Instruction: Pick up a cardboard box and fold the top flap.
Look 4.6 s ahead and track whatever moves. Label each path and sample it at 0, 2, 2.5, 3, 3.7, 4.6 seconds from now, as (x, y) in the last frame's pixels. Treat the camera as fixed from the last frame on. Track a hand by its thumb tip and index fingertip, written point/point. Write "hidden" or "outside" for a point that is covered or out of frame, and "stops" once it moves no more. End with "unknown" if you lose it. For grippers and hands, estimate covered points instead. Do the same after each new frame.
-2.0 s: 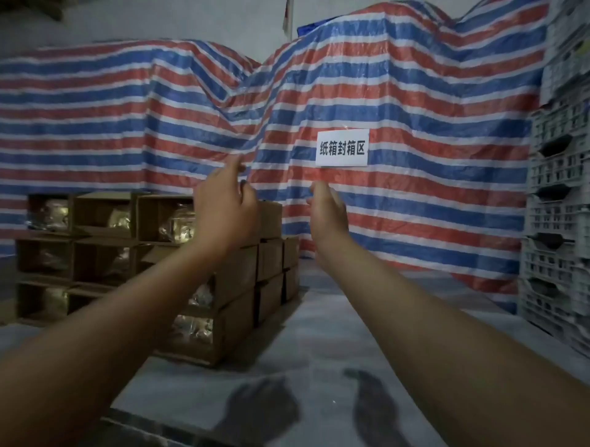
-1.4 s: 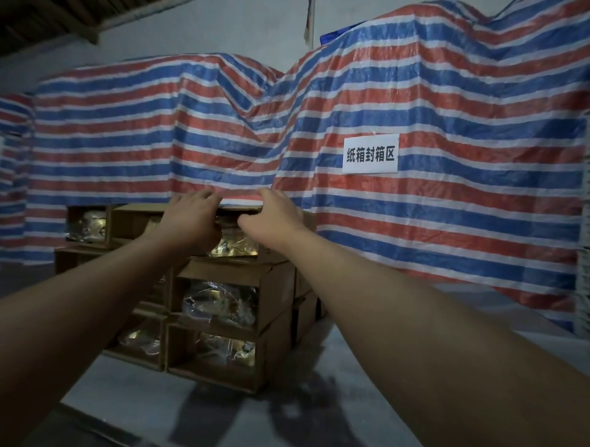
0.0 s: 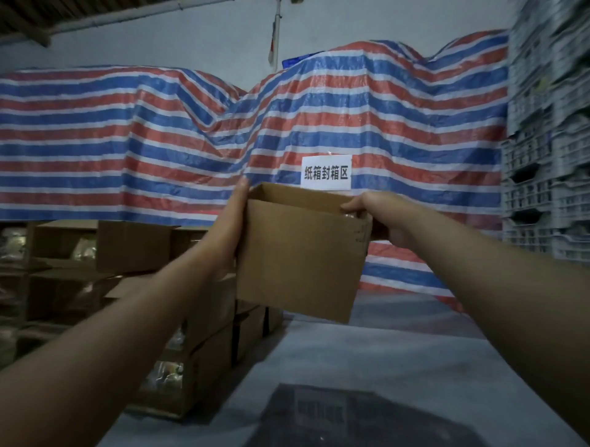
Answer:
brown cardboard box: (302, 253) (371, 360) (371, 360) (366, 360) stops
left hand: (247, 172)/(272, 194) (313, 312)/(330, 319) (321, 309)/(341, 323) (321, 296)/(332, 295) (328, 315)/(330, 299) (333, 317)/(339, 309)

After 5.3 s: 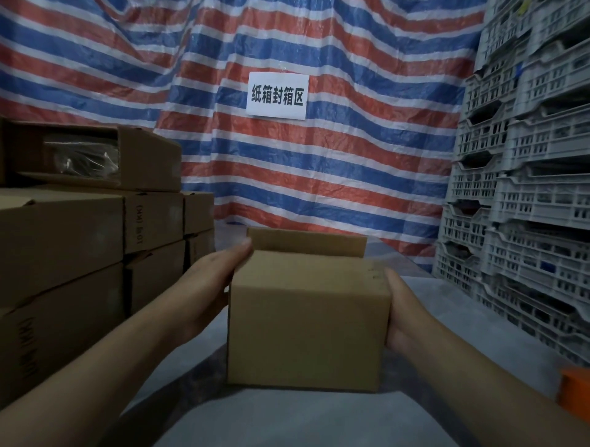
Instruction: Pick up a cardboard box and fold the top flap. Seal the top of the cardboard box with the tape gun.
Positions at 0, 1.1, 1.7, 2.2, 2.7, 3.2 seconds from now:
brown cardboard box: (308, 315) (305, 325) (313, 329) (317, 331) (354, 348) (357, 358)
orange and blue tape gun: (576, 394) (576, 394) (576, 394) (576, 394) (576, 394) outside
left hand: (254, 244)/(277, 259) (252, 253)/(246, 273) (313, 272)/(296, 269) (336, 287)/(309, 285) (384, 299)/(347, 280) (395, 308)/(352, 293)
right hand: (350, 268)/(348, 286) (348, 268)/(331, 269) (345, 267)/(330, 267) (341, 264)/(332, 266) (443, 269)/(463, 280) outside

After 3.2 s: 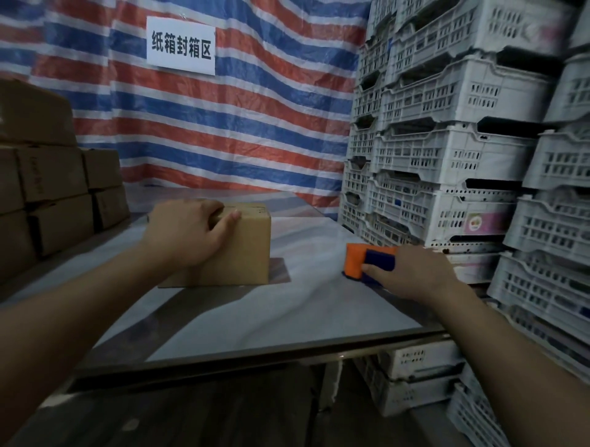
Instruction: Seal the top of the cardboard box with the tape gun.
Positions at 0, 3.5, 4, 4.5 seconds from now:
brown cardboard box: (226, 249) (222, 233) stops
orange and blue tape gun: (383, 264) hidden hidden (228, 171)
left hand: (238, 210)/(227, 213) (176, 152)/(175, 147) unknown

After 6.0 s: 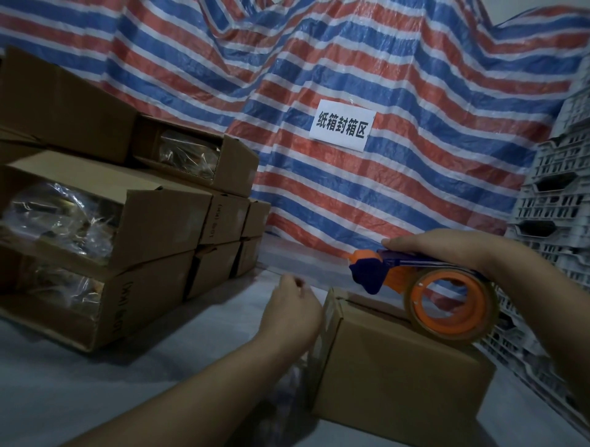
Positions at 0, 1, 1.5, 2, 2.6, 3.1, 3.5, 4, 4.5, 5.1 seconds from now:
brown cardboard box: (401, 371) (403, 376) (408, 379) (407, 380) (420, 385) (406, 375) (417, 377) (420, 383) (421, 387) (408, 388)
orange and blue tape gun: (429, 291) (472, 298) (470, 308) (518, 330) (548, 338) (549, 373) outside (580, 420) outside outside
left hand: (310, 279)/(311, 276) (359, 302)/(346, 279) (389, 310)/(370, 306) (376, 306)/(357, 318) (443, 352)/(416, 309) (492, 384)/(445, 323) (485, 373)/(470, 326) (485, 373)/(467, 333) (420, 300)/(405, 321) (411, 323)/(389, 311)
right hand: (378, 240)/(398, 269) (405, 251)/(442, 279) (401, 270)/(437, 290) (445, 287)/(468, 298) (471, 272)/(502, 306) (476, 298)/(501, 340) (510, 313)/(532, 339) (500, 359)/(533, 348) (523, 408)/outside (408, 321)/(389, 318)

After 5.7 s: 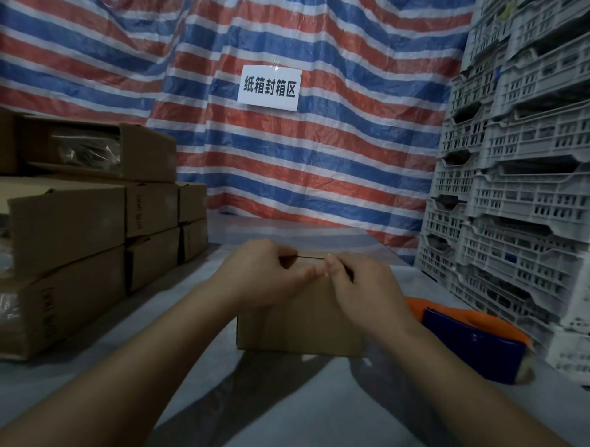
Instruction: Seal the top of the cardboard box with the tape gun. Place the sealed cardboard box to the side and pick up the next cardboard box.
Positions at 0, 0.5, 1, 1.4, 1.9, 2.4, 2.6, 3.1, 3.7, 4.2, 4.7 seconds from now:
brown cardboard box: (301, 309) (296, 307) (268, 270) (244, 244) (241, 222) (236, 219) (219, 235) stops
brown cardboard box: (8, 141) (8, 141) (8, 141) (8, 141) (8, 141) (8, 141) (8, 141) (8, 141) (8, 141) outside outside
left hand: (326, 263)/(303, 270) (264, 246)/(246, 234) (260, 253)/(257, 261) (233, 248)/(234, 267) (232, 226)/(225, 241) (220, 218)/(215, 230) (197, 222)/(202, 232) (219, 202)/(211, 246) outside outside outside
right hand: (330, 257)/(324, 265) (342, 259)/(358, 246) (342, 269)/(337, 279) (305, 249)/(306, 273) (280, 238)/(281, 251) (276, 226)/(270, 244) (301, 240)/(297, 246) (271, 226)/(266, 235) outside/(7, 106) outside outside

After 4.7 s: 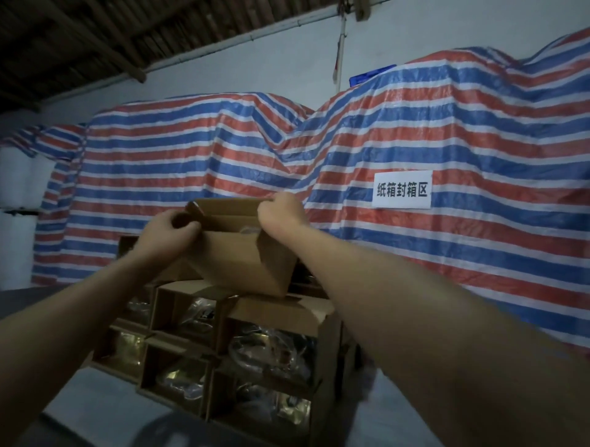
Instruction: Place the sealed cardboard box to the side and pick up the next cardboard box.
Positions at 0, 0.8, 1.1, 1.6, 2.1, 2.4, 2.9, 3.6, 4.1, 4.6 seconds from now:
brown cardboard box: (242, 247) (514, 442) (508, 446) outside outside outside outside (528, 445) outside outside
left hand: (200, 224)/(201, 215) (512, 358)/(521, 388) (467, 331)/(474, 330) (488, 353)/(489, 345) (491, 366)/(495, 360) (502, 389)/(534, 410) (504, 382)/(519, 385) (508, 378)/(508, 373) (498, 380)/(521, 395) (501, 388)/(514, 388)
right hand: (266, 202)/(262, 209) outside outside outside outside outside outside outside outside outside

